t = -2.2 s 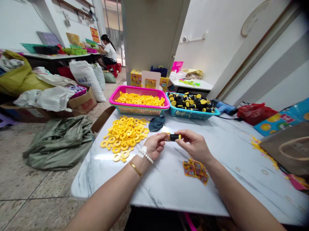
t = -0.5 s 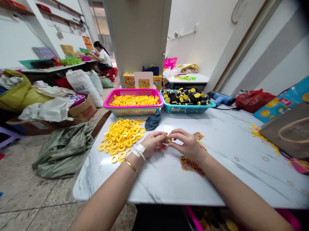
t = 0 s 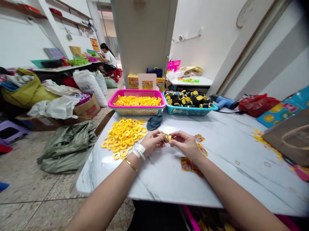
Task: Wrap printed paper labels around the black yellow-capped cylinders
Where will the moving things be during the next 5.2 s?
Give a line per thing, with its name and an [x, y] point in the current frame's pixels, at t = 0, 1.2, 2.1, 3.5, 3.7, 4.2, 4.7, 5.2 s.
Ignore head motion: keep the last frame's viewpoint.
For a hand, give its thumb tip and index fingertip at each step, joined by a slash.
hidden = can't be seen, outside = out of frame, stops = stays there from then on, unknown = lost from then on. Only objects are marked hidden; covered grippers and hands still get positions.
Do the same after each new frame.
blue basket of black cylinders: [189, 105] [189, 105] [189, 105] [189, 105] [189, 105] [188, 105] [199, 121] [196, 114]
left hand: [167, 134]/[167, 136] [167, 132]/[165, 139] [169, 135]/[166, 142] [182, 151]/[180, 152] [180, 149]/[179, 151] [178, 149]/[177, 150] [180, 152]/[178, 153] [177, 149]/[175, 149]
right hand: [168, 142]/[168, 135] [169, 144]/[169, 136] [172, 138]/[169, 137] [229, 210]/[229, 219] [201, 129]/[200, 128] [193, 111]/[192, 111] [203, 135]/[202, 137] [205, 126]/[200, 123]

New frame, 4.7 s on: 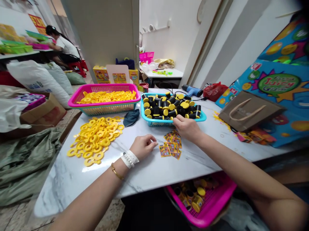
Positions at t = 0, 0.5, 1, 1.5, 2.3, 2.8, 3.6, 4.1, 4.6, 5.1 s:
blue basket of black cylinders: [172, 112] [170, 105] [170, 105] [171, 114] stops
printed yellow label: [174, 126] [174, 126] [173, 125] [204, 134] [164, 173] [161, 168] [156, 174] [152, 175] [146, 176] [138, 164]
left hand: [158, 143]/[157, 144] [155, 141]/[154, 141] [157, 115]/[156, 114] [153, 125]/[153, 128] [160, 173]/[157, 168] [155, 174]/[151, 174] [148, 180]/[145, 179] [147, 179]/[144, 177] [144, 180]/[144, 180] [137, 168]/[136, 165]
right hand: [176, 123]/[176, 126] [177, 115]/[173, 113] [175, 125]/[175, 124] [202, 135]/[202, 136] [164, 169]/[166, 179] [164, 171]/[164, 180] [160, 175]/[162, 186] [156, 176]/[157, 186] [150, 178]/[154, 190] [143, 119]/[146, 118]

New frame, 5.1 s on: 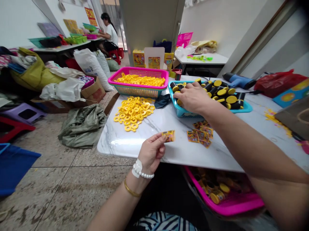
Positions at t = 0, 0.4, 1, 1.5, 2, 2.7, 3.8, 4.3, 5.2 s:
printed yellow label: [168, 136] [168, 128] [179, 119] [179, 117] [180, 119] [182, 120] [182, 122] [178, 122] [186, 130]
black cylinder with yellow cap: [182, 101] [190, 116] [188, 118] [189, 118] [183, 120] [185, 121] [184, 123] [181, 123] [188, 131]
left hand: [169, 137]/[166, 136] [166, 126]/[164, 128] [177, 116]/[176, 118] [188, 120]/[185, 118] [186, 120]/[185, 118] [187, 118]/[184, 117] [186, 122]/[185, 122] [184, 124]/[180, 121] [187, 123]/[184, 127]
right hand: [176, 99]/[178, 99] [193, 115]/[187, 108] [189, 123]/[185, 113] [191, 122]/[188, 110] [186, 125]/[187, 120] [184, 125]/[185, 118] [188, 120]/[185, 127] [185, 126]/[186, 120] [189, 130]/[188, 126]

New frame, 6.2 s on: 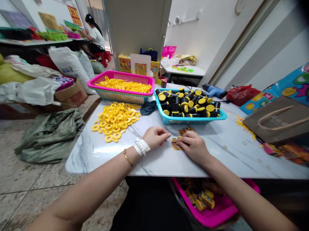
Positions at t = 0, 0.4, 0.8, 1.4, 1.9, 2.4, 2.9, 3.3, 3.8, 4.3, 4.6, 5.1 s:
printed yellow label: [177, 141] [170, 136] [167, 137] [157, 145] [163, 132] [162, 129] [161, 138] [167, 136] [167, 127] [168, 126] [167, 125] [161, 127]
left hand: [173, 135]/[168, 139] [172, 133]/[168, 131] [167, 130]/[165, 123] [157, 126]/[154, 129] [159, 122]/[156, 130] [163, 127]/[159, 130] [168, 133]/[166, 138] [167, 135]/[164, 138] [166, 127]/[164, 130] [162, 124]/[160, 127] [166, 128]/[163, 126] [162, 126]/[159, 129]
right hand: [178, 141]/[175, 142] [173, 131]/[173, 126] [173, 128]/[175, 131] [159, 142]/[160, 146] [166, 132]/[164, 132] [175, 125]/[174, 120] [166, 135]/[164, 135] [164, 136]/[166, 136] [169, 124]/[168, 134] [171, 126]/[169, 136] [167, 129]/[167, 138] [165, 129]/[165, 137]

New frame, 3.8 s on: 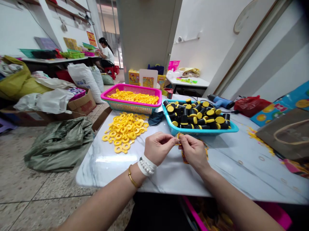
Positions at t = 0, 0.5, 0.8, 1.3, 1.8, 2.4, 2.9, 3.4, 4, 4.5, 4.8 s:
printed yellow label: [179, 138] [180, 137] [178, 136] [172, 138] [171, 132] [165, 132] [167, 135] [171, 133] [167, 136] [167, 133] [167, 133]
black cylinder with yellow cap: hidden hidden hidden hidden [182, 119] [174, 133] [176, 137] [180, 134] [171, 137] [171, 134] [170, 133]
left hand: [178, 139]/[175, 141] [173, 135]/[171, 138] [178, 139]/[175, 138] [174, 137]/[170, 140] [170, 130]/[165, 134] [165, 130]/[164, 131] [167, 130]/[165, 133] [168, 128]/[164, 131] [173, 133]/[170, 134] [172, 133]/[171, 132] [173, 135]/[172, 130]
right hand: [180, 135]/[179, 145] [183, 137]/[180, 147] [179, 140]/[178, 149] [176, 140]/[176, 149] [179, 120]/[182, 116] [176, 137]/[171, 125] [175, 140]/[169, 131] [177, 137]/[176, 132] [169, 142]/[166, 129] [174, 138]/[173, 131] [175, 137]/[173, 129]

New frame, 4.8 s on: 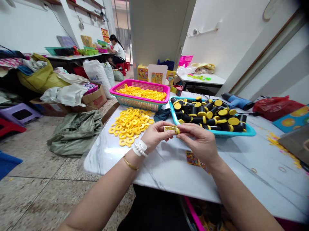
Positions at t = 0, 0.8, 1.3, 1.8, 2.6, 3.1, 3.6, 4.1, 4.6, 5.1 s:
printed yellow label: [170, 130] [172, 132] [173, 132] [180, 148] hidden hidden hidden hidden hidden hidden
black cylinder with yellow cap: [174, 130] [176, 133] [176, 132] [184, 149] hidden hidden hidden hidden hidden hidden
black cylinder with yellow cap: hidden hidden hidden hidden hidden hidden [186, 120] [207, 123] [192, 129] [190, 127]
printed yellow label: hidden hidden hidden hidden [192, 157] [192, 157] [191, 157] [178, 132] [175, 127] [177, 126]
left hand: [177, 132]/[176, 128] [179, 130]/[177, 135] [178, 132]/[177, 133] [184, 138]/[181, 150] [192, 148]/[188, 147] [184, 149]/[184, 152] [190, 153]/[188, 148] [178, 133]/[176, 133] [179, 131]/[174, 125] [166, 121]/[168, 128]
right hand: [179, 135]/[177, 126] [180, 132]/[175, 131] [176, 136]/[176, 127] [186, 151]/[184, 144] [236, 199]/[229, 194] [197, 120]/[207, 130] [182, 120]/[191, 117] [207, 109]/[197, 112] [178, 127]/[179, 133] [181, 122]/[179, 130]

